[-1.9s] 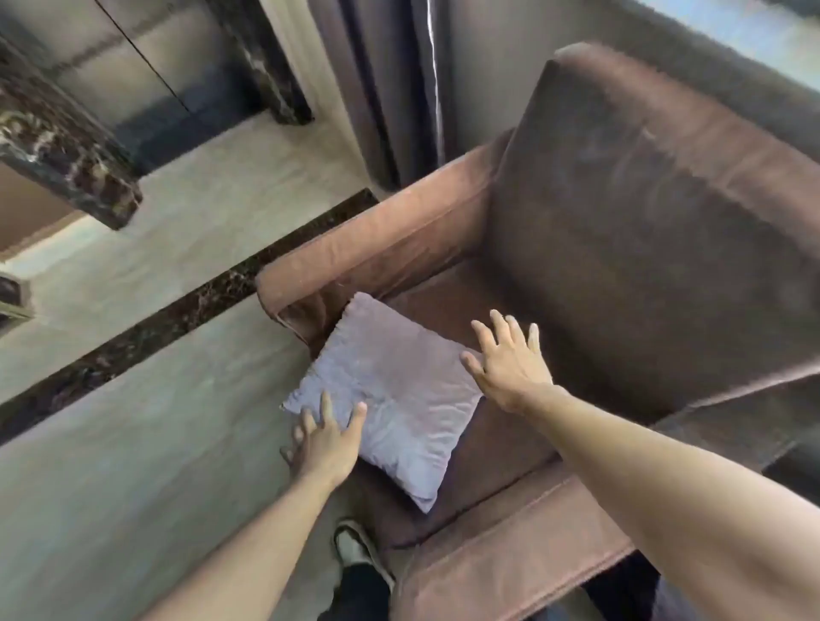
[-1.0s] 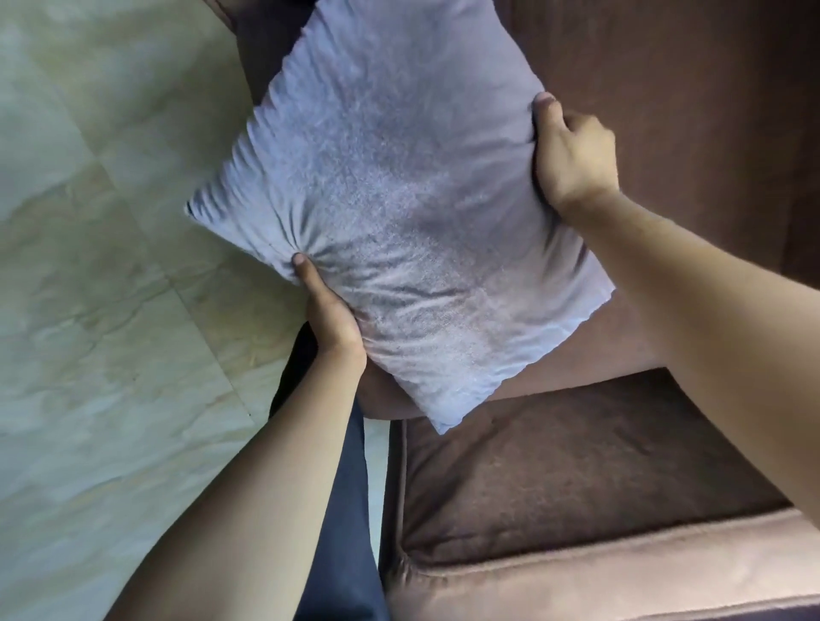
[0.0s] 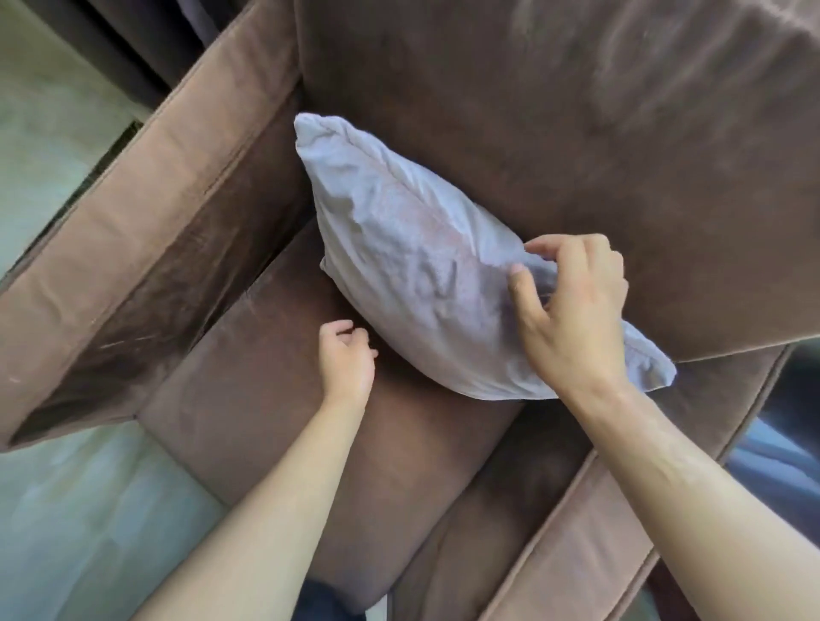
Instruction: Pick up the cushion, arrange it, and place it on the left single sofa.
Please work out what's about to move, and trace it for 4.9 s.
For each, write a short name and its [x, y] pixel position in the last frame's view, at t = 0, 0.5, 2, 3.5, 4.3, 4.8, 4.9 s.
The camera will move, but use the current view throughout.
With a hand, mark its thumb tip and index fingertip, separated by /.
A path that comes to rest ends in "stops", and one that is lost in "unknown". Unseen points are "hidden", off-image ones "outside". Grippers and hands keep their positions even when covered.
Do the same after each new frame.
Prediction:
wrinkled lavender-gray cushion: [442, 275] [473, 282] [444, 264] [392, 255] [421, 257] [455, 278] [457, 281]
left hand: [352, 328]/[347, 317] [300, 114]/[305, 115] [608, 329]/[606, 293] [316, 286]/[329, 291] [301, 137]/[310, 153] [339, 109]/[336, 121] [342, 121]/[312, 112]
right hand: [525, 269]/[536, 253] [636, 348]/[622, 315] [533, 410]/[543, 384] [403, 179]/[416, 141] [556, 276]/[553, 255] [623, 325]/[621, 322] [617, 325]/[629, 301]

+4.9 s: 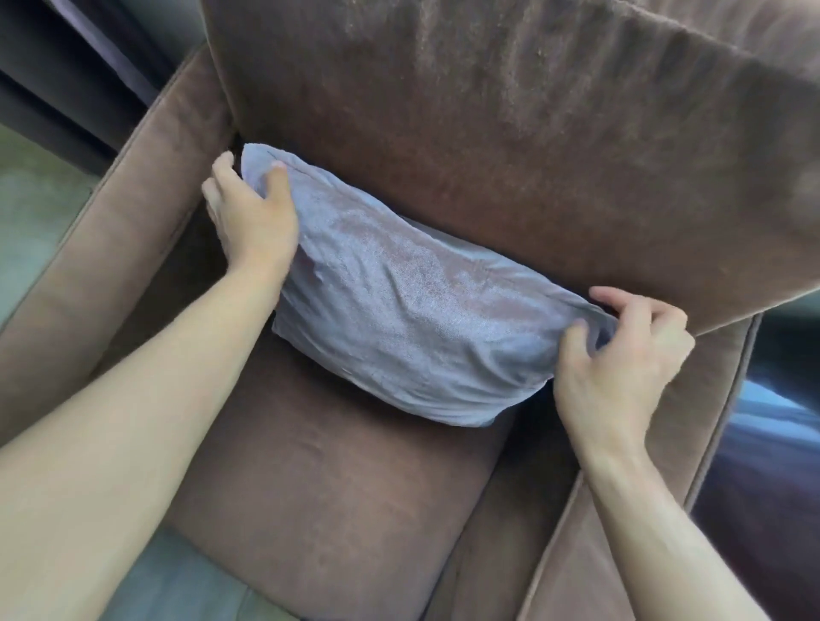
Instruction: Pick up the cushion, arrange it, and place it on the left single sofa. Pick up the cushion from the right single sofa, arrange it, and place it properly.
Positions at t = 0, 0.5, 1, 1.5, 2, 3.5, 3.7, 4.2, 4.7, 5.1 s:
wrinkled lavender-gray cushion: [416, 307] [411, 294] [415, 295] [415, 298] [416, 304] [413, 302] [390, 283] stops
left hand: [277, 169]/[248, 164] [327, 257]/[320, 199] [342, 260]/[321, 296] [304, 195]/[290, 211] [302, 196]/[260, 193] [438, 310]/[413, 250] [480, 368]/[446, 308] outside/[560, 537] outside outside
right hand: [581, 326]/[588, 299] [517, 346]/[537, 292] [493, 323]/[480, 364] [569, 316]/[556, 329] [574, 323]/[590, 330] [521, 352]/[557, 311] [530, 383]/[561, 323] outside/[660, 549] outside outside

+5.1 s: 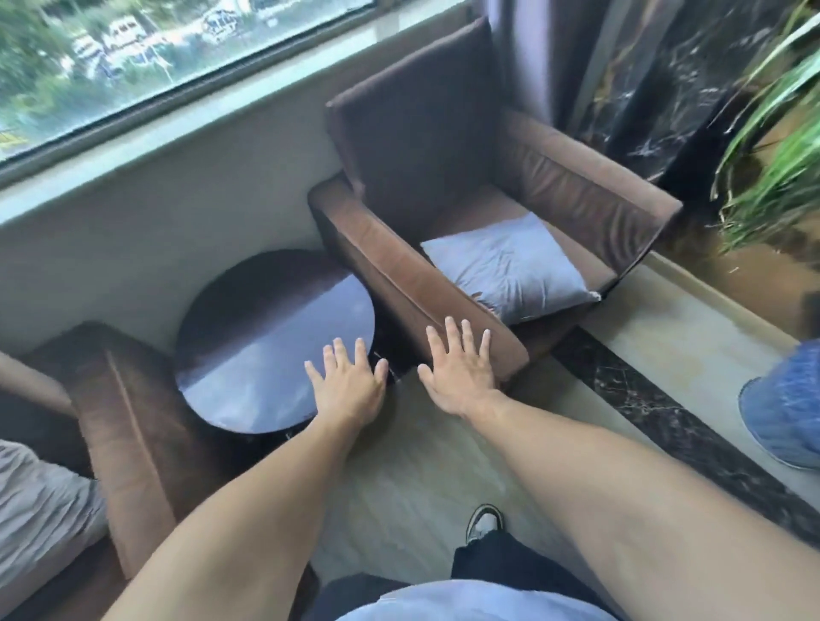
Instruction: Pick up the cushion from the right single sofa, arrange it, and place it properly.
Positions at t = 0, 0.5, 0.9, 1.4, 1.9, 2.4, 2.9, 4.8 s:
shiny blue-gray cushion: [510, 266] [510, 266] [510, 266] [510, 266] [504, 277] [501, 230] [460, 152] [464, 165]
left hand: [384, 358]/[360, 339] [459, 268]/[439, 261] [456, 234]/[440, 238] [469, 220]/[448, 232] [445, 242]/[442, 272] [444, 203]/[445, 223] [409, 169]/[405, 171] [441, 265]/[435, 266]
right hand: [425, 364]/[438, 326] [510, 276]/[527, 256] [524, 230]/[541, 220] [546, 222]/[557, 223] [551, 233]/[555, 246] [548, 192]/[543, 206] [495, 127]/[499, 126] [405, 164]/[406, 170]

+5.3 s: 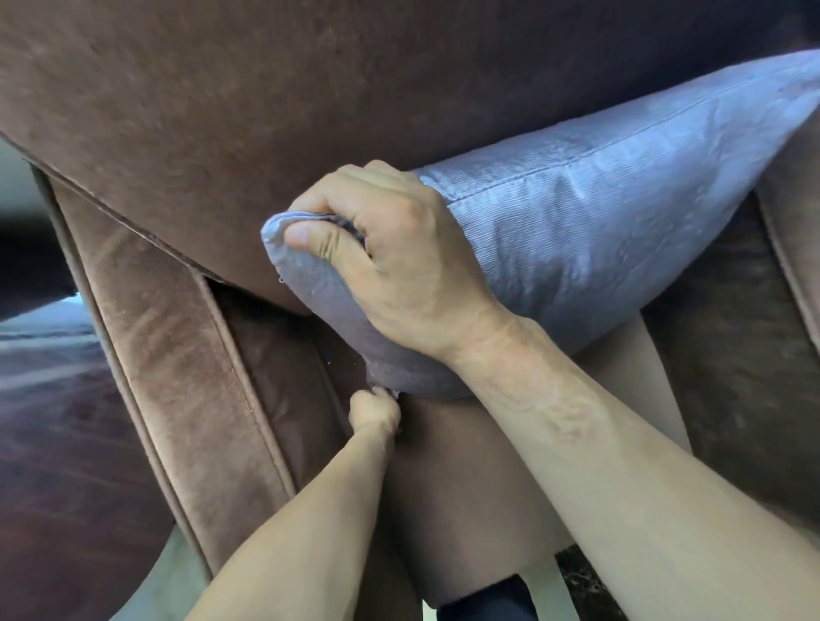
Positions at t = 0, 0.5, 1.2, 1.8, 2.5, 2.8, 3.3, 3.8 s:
shiny blue-gray cushion: [536, 246] [535, 256] [505, 266] [476, 259] [476, 270] [462, 263] stops

